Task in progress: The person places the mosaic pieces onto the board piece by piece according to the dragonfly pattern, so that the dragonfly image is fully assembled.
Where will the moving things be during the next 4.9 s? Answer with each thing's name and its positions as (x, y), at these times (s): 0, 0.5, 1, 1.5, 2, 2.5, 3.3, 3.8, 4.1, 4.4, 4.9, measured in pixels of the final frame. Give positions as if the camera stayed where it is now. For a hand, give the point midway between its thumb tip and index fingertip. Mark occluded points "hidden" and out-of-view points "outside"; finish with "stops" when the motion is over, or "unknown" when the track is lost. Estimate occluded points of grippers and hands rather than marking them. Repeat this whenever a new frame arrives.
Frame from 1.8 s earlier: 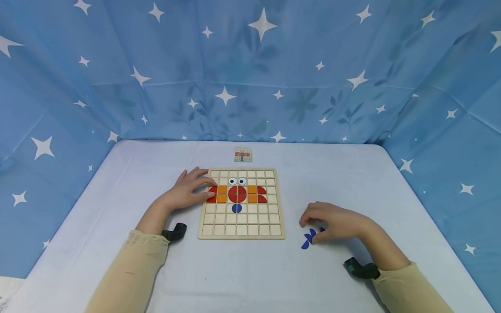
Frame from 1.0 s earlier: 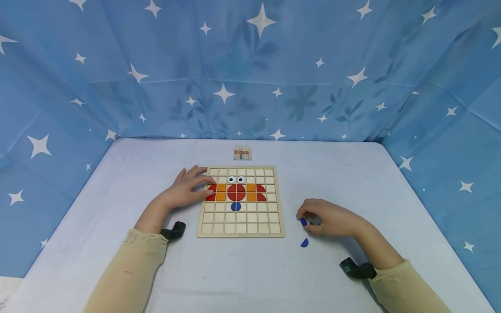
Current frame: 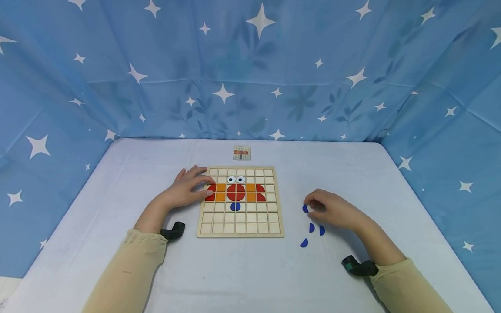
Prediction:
blue semicircle mosaic piece: (305, 209) (303, 207) (278, 199) (239, 202) (230, 215) stops
right hand: (311, 211) (309, 209) (283, 202) (245, 204) (234, 218) (234, 219) (234, 219) (253, 205) (277, 207) (297, 224) (306, 240)

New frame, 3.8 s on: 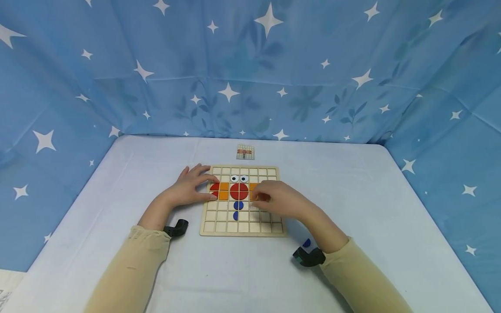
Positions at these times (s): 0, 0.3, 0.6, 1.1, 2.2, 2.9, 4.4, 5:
blue semicircle mosaic piece: (307, 243) (307, 243) (307, 243) (307, 244) (302, 231) (282, 215) (242, 215) (241, 216)
right hand: (257, 205) (281, 207) (301, 223) (309, 240) (306, 234) (286, 219) (244, 217) (244, 217)

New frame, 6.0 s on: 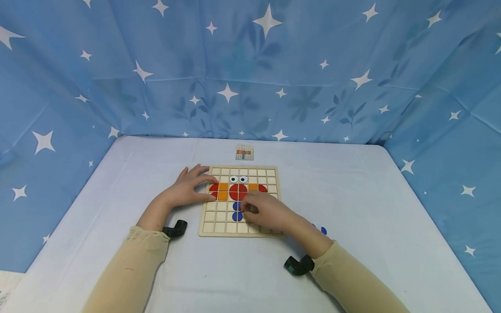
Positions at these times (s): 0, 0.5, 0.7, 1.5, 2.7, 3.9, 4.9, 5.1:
blue semicircle mosaic piece: (314, 228) (314, 228) (314, 228) (314, 228) (305, 216) (304, 203) (302, 200) (293, 200)
blue semicircle mosaic piece: (323, 230) (323, 230) (323, 230) (324, 231) (312, 220) stops
right hand: (246, 213) (266, 204) (288, 202) (325, 228) (308, 219) (309, 205) (307, 203) (297, 203)

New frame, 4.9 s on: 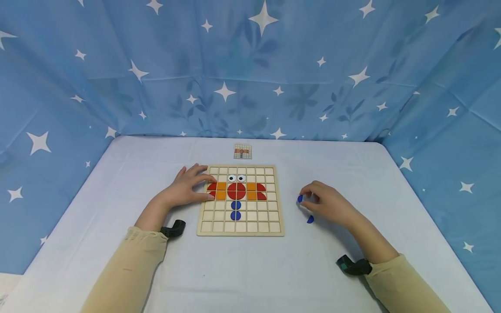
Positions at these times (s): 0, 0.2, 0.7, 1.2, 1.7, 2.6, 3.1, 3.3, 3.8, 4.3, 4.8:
blue semicircle mosaic piece: (300, 199) (291, 199) (255, 203) (232, 220) (232, 226) stops
right hand: (305, 202) (296, 201) (260, 206) (236, 223) (235, 228) (236, 226) (236, 231) (236, 231) (251, 220) (307, 210) (313, 213)

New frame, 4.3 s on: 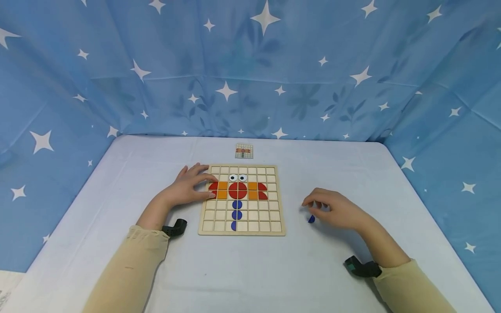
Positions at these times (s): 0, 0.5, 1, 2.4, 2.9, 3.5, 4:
blue semicircle mosaic piece: (312, 219) (311, 219) (309, 219) (297, 214) (257, 214) (242, 225) (240, 226)
right hand: (309, 209) (315, 213) (314, 214) (300, 216) (260, 217) (243, 229) (243, 229)

